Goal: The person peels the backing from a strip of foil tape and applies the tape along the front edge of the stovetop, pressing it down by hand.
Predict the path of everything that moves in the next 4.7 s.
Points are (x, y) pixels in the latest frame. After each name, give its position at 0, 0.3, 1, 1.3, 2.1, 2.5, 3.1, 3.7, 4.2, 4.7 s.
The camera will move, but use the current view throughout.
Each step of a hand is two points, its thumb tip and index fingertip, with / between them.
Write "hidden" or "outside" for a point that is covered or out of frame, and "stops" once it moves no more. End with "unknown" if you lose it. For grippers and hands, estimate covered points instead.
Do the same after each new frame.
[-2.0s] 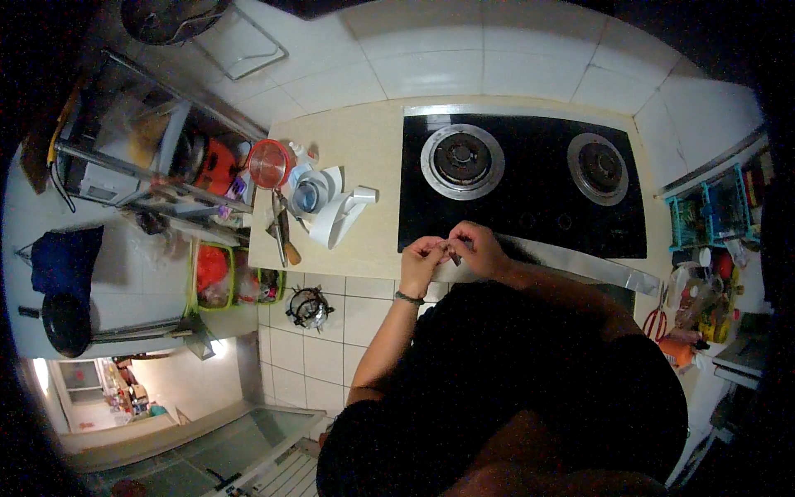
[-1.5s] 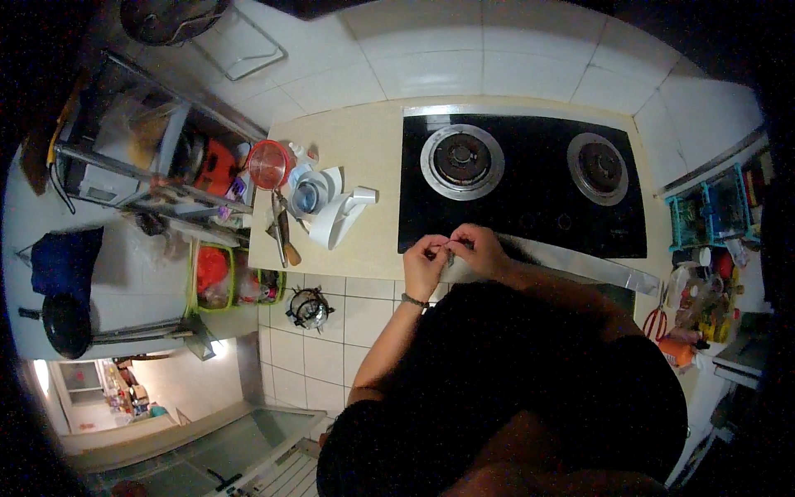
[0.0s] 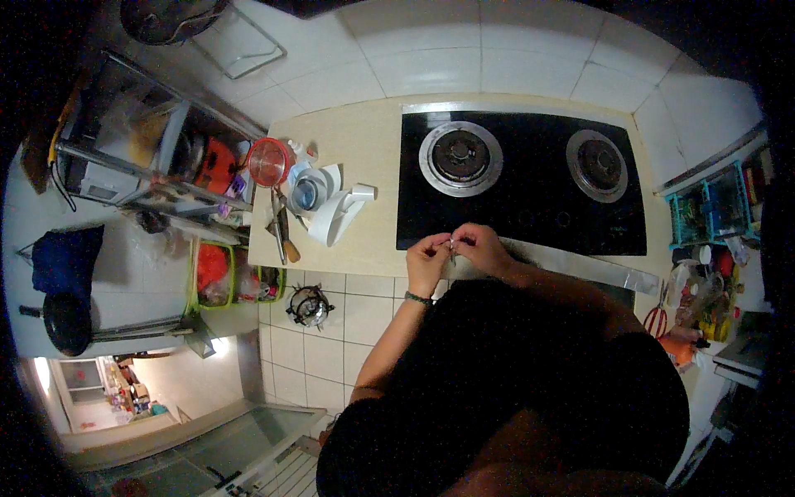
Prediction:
silver foil tape strip: (555, 260) (556, 261) (555, 257) (555, 256) (552, 264) (505, 271) (462, 251) (484, 267) (519, 239) (507, 246)
left hand: (447, 246)/(448, 237) (449, 245)/(452, 240) (450, 245)/(451, 244) (448, 248)/(450, 246) (447, 249)/(449, 246) (438, 234)/(438, 235) (331, 228)/(328, 230) (567, 253)/(571, 235) (597, 232)/(597, 228) (590, 229)/(588, 230)
right hand: (455, 243)/(455, 241) (456, 245)/(455, 242) (456, 244)/(457, 243) (455, 245)/(458, 243) (452, 248)/(454, 242) (453, 223)/(453, 220) (566, 277)/(565, 269) (598, 260)/(601, 247) (611, 242)/(617, 237) (600, 234)/(605, 228)

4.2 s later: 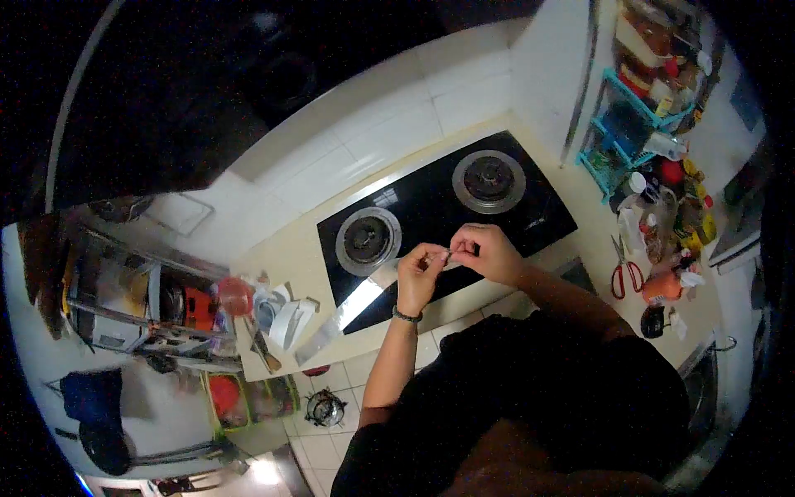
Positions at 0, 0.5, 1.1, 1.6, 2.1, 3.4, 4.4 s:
silver foil tape strip: (364, 296) (355, 305) (348, 305) (345, 307) (345, 304) (348, 307) (348, 321)
left hand: (445, 255)/(445, 251) (431, 257)/(428, 259) (417, 266)/(421, 266) (415, 268)/(418, 267) (418, 271)/(418, 270) (421, 279)/(423, 279) (397, 294)/(399, 290)
right hand: (457, 257)/(459, 249) (440, 256)/(439, 250) (428, 268)/(422, 260) (424, 270)/(419, 262) (425, 266)/(425, 259) (429, 272)/(430, 270) (429, 265)/(429, 269)

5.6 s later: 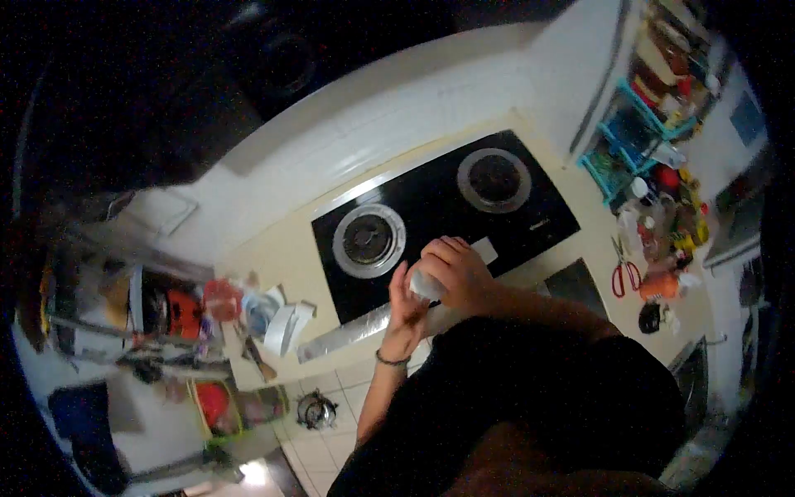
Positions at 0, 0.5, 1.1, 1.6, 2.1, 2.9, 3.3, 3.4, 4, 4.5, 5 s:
silver foil tape strip: (369, 326) (438, 315) (516, 276) (544, 265) (508, 291) (450, 274) (449, 282) (451, 283) (482, 275) (484, 286) (493, 281)
white tape backing paper: (425, 285) (454, 285) (417, 344) hidden hidden (351, 337) (344, 331) (348, 330) (358, 350) (357, 358) (362, 366)
left hand: (414, 307)/(405, 265) (452, 298)/(462, 282) (450, 312)/(460, 302) (452, 330)/(452, 333) (384, 354)/(384, 365) (302, 345)/(296, 339) (411, 314)/(408, 301) (413, 316)/(413, 306) (382, 321)/(382, 320) (383, 322)/(373, 324) (377, 321)/(372, 327)
right hand: (430, 279)/(428, 267) (506, 218)/(510, 208) (603, 209)/(599, 206) (626, 195)/(621, 194) (629, 207)/(626, 202) (558, 197)/(565, 175) (578, 188)/(582, 192) (581, 188)/(585, 192) (599, 203)/(602, 207) (593, 232)/(592, 233) (585, 229)/(589, 230)

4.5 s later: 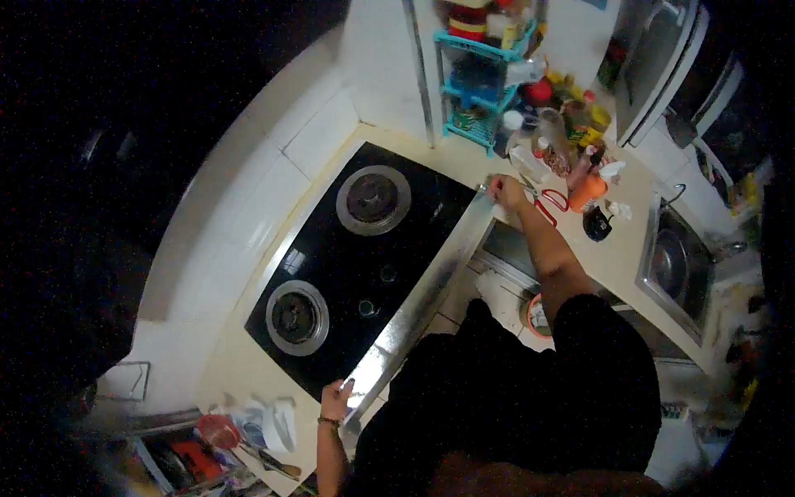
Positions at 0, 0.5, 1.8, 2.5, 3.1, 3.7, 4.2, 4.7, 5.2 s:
silver foil tape strip: (420, 302) (428, 289) (431, 282) (426, 283) (424, 289) (433, 315) (420, 326) (428, 327) (419, 303)
white tape backing paper: (352, 426) (364, 426) (371, 422) (362, 418) (370, 434) (378, 449) (391, 458) (391, 439) (353, 403)
left hand: (353, 383)/(346, 389) (350, 382)/(349, 389) (360, 380)/(356, 393) (355, 380)/(350, 386) (363, 376)/(359, 384) (381, 402)/(386, 405) (370, 423)/(381, 403) (392, 430)/(392, 431) (338, 440)/(332, 441)
right hand: (495, 188)/(495, 190) (487, 189)/(492, 187) (480, 190)/(484, 189) (481, 193)/(485, 191) (481, 188)/(481, 184) (480, 186)/(482, 190) (482, 183)/(485, 185) (480, 183)/(486, 186) (492, 161)/(495, 162)

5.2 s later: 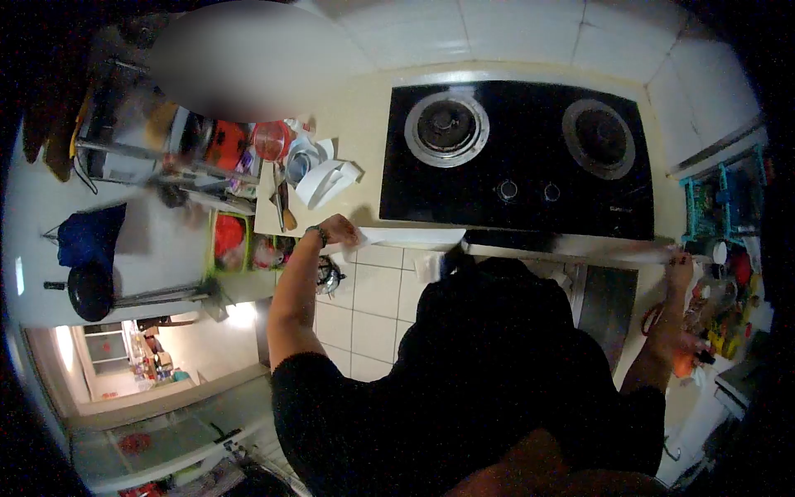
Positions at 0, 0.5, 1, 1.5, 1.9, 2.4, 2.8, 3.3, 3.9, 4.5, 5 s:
silver foil tape strip: (540, 244) (533, 227) (505, 232) (486, 228) (484, 229) (485, 230) (482, 227) (476, 224) (518, 233) (424, 209) (402, 210)
white tape backing paper: (404, 236) (370, 218) (325, 220) (310, 219) (295, 205) (293, 203) (285, 192) (276, 198) (289, 208) stops
left hand: (356, 245)/(351, 241) (350, 219)/(345, 216) (314, 216)/(304, 217) (296, 215)/(288, 214) (349, 206)/(350, 199) (359, 220)/(354, 212) (337, 218)/(336, 210) (314, 215)/(311, 210) (333, 211)/(333, 204) (365, 215)/(362, 202) (364, 216)/(362, 213)
right hand: (679, 247)/(678, 250) (674, 245)/(674, 248) (668, 246)/(670, 249) (647, 244)/(650, 248) (650, 246)/(654, 252) (653, 245)/(654, 249) (648, 241)/(650, 245) (653, 240)/(656, 244) (699, 230)/(707, 219) unknown

